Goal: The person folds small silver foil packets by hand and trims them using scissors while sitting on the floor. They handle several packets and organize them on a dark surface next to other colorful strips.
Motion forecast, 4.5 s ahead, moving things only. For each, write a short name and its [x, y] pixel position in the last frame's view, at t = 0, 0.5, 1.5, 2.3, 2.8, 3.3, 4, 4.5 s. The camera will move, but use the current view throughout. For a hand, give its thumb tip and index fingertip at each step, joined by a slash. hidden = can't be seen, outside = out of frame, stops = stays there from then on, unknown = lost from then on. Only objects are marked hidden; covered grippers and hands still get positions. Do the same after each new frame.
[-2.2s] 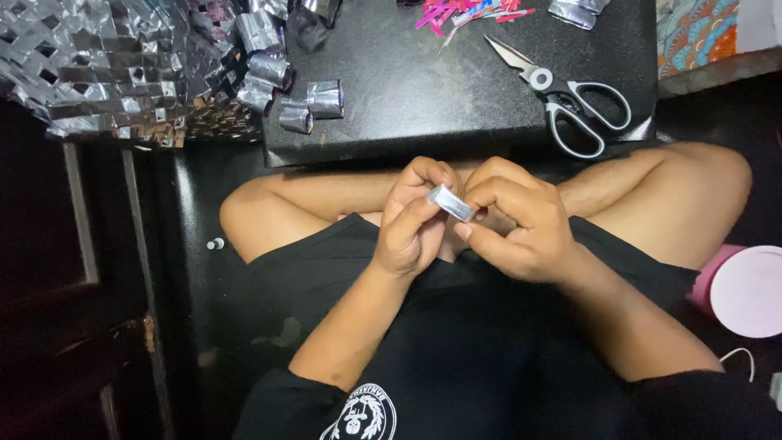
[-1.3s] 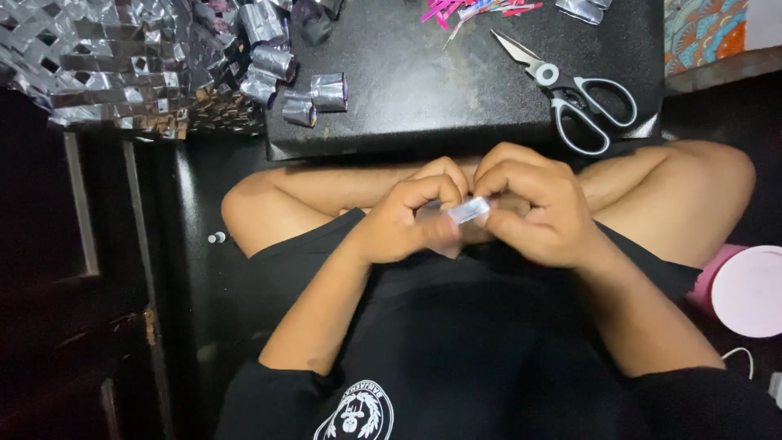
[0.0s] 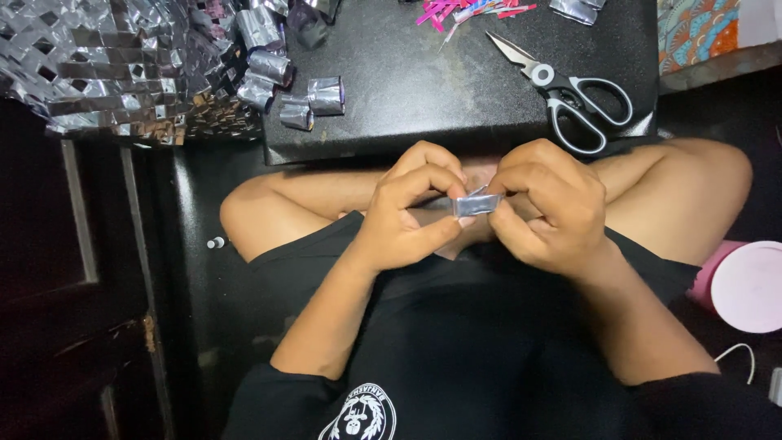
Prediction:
folded silver foil strip: [477, 204] [474, 221] [465, 207] [481, 196] [473, 215] [476, 225] [496, 244] [489, 242]
left hand: [471, 217]/[463, 205] [458, 226]/[455, 231] [463, 187]/[458, 185] [477, 198]/[477, 178] [474, 213]/[457, 213] [473, 229]/[450, 230] [479, 260]/[480, 253] [481, 260]/[464, 251]
right hand: [490, 181]/[493, 196] [486, 209]/[486, 214] [461, 225]/[471, 213] [501, 193]/[499, 183] [475, 209]/[484, 209] [478, 214]/[493, 216] [509, 247]/[515, 238] [502, 256]/[508, 241]

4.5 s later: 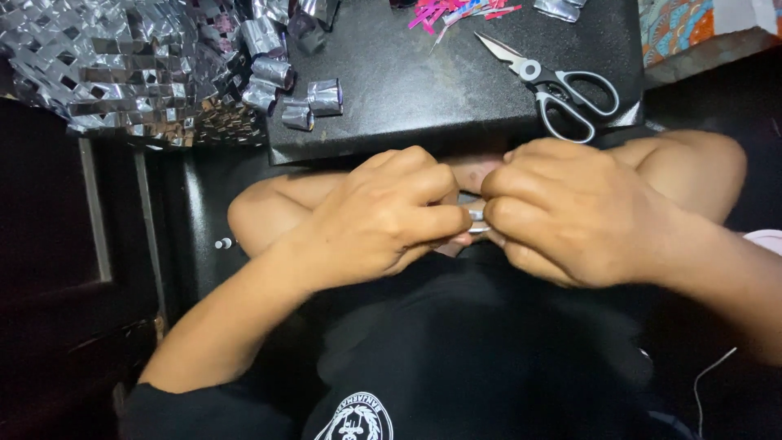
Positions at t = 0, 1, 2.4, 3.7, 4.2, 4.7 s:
folded silver foil strip: [477, 220] [474, 273] [495, 226] [457, 152] [467, 140] [471, 145]
left hand: [469, 236]/[454, 229] [455, 291]/[452, 298] [468, 250]/[466, 232] [464, 176]/[441, 121] [455, 163]/[431, 115] [459, 168]/[444, 136]
right hand: [491, 234]/[495, 218] [513, 283]/[511, 272] [509, 246]/[524, 230] [478, 164]/[500, 143] [475, 160]/[488, 136] [475, 163]/[485, 133]

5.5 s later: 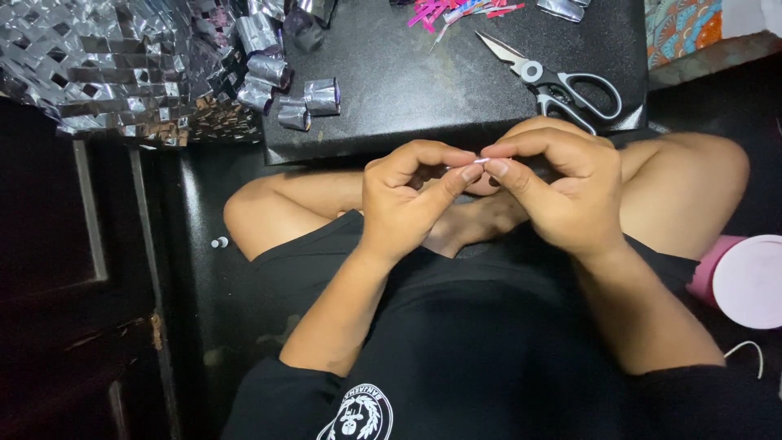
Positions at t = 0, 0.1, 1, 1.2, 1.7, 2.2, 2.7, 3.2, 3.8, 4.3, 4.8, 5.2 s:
folded silver foil strip: [479, 161] [477, 160] [441, 138] [452, 145] [454, 157] [441, 179] [463, 148] [456, 143] [463, 164] [464, 173] [465, 176] [468, 170]
grey and black scissors: [549, 86] [549, 86] [521, 172] [497, 198] [501, 202] [590, 163] [521, 189] [505, 202] [524, 184] [531, 191] [538, 195] [543, 177]
left hand: [470, 176]/[466, 160] [466, 177]/[463, 161] [430, 156]/[419, 157] [439, 158]/[427, 156] [448, 165]/[455, 190] [426, 191]/[429, 216] [423, 159]/[435, 163] [448, 162]/[441, 137] [459, 174]/[457, 162] [453, 179]/[451, 174] [456, 183]/[456, 180] [450, 180]/[435, 181]
right hand: [490, 170]/[491, 155] [492, 165]/[491, 155] [494, 143]/[496, 70] [469, 167]/[442, 108] [462, 164]/[426, 154] [591, 83]/[551, 58] [474, 157]/[484, 149] [495, 157]/[469, 111] [475, 173]/[479, 160] [474, 176]/[479, 179] [479, 171]/[482, 178] [493, 169]/[505, 139]

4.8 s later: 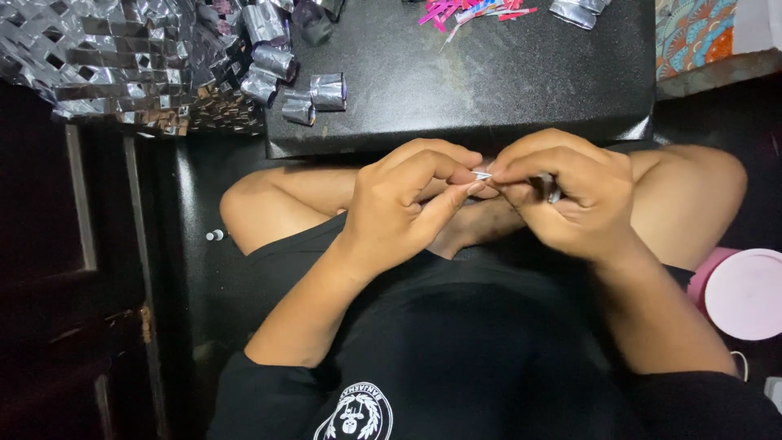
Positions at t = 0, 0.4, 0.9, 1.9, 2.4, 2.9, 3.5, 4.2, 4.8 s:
folded silver foil strip: [481, 176] [483, 170] [483, 146] [467, 157] [437, 133] [485, 52] outside outside outside
grey and black scissors: [553, 198] [558, 179] [542, 174] [525, 208] [562, 83] [593, 25] stops
left hand: [473, 182]/[473, 180] [465, 180]/[452, 180] [462, 162]/[467, 150] [442, 173]/[448, 163] [417, 153]/[421, 138] [460, 71]/[466, 62] [447, 58]/[445, 31] [443, 63]/[443, 37] outside
right hand: [495, 171]/[498, 178] [507, 169]/[522, 139] [496, 154]/[495, 148] [506, 149]/[469, 129] [507, 77]/[503, 41] [498, 62]/[501, 41] outside [583, 7]/outside [594, 2]/outside

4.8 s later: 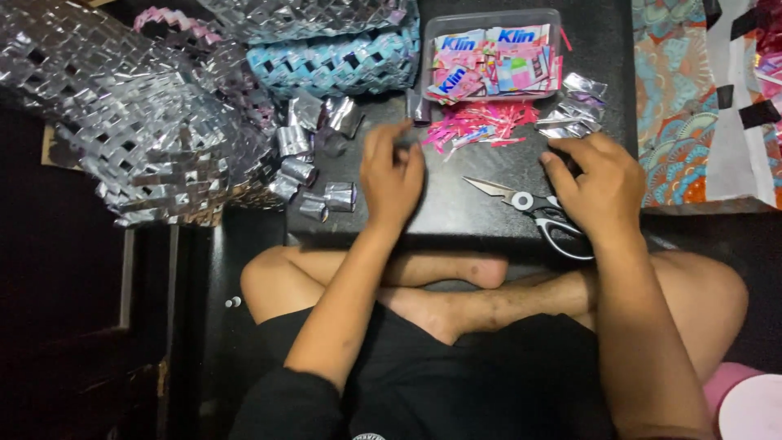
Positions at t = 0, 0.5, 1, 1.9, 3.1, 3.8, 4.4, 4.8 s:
silver foil packet with pink edge: [418, 106] [422, 121] [437, 134] [435, 162] [438, 153] stops
left hand: [413, 149]/[409, 124] [401, 123]/[402, 109] [414, 144]/[414, 142] [411, 160]/[420, 130] [422, 157]/[417, 148] [418, 157]/[420, 144] [417, 158]/[424, 150] [425, 159]/[423, 147]
right hand: [549, 156]/[557, 144] [574, 140]/[581, 145] [449, 145]/[450, 123] [442, 159]/[455, 148] [449, 148]/[457, 147] [451, 149]/[450, 140] [453, 147]/[453, 141] [446, 148]/[451, 134]

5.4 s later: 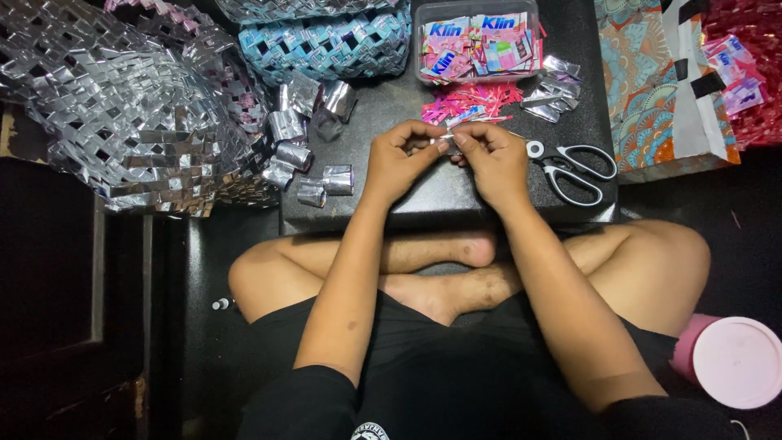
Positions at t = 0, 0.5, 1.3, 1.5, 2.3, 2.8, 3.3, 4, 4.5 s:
grey and black scissors: [551, 160] [551, 160] [551, 160] [551, 160] [551, 160] [551, 160] [551, 160] [552, 168] [480, 209]
right hand: [459, 136]/[457, 132] [462, 136]/[461, 131] [458, 139]/[460, 126] [452, 142]/[454, 125] [456, 142]/[460, 123] [469, 135]/[472, 119] [470, 136]/[473, 121] [509, 152]/[519, 143] [460, 167]/[469, 124]

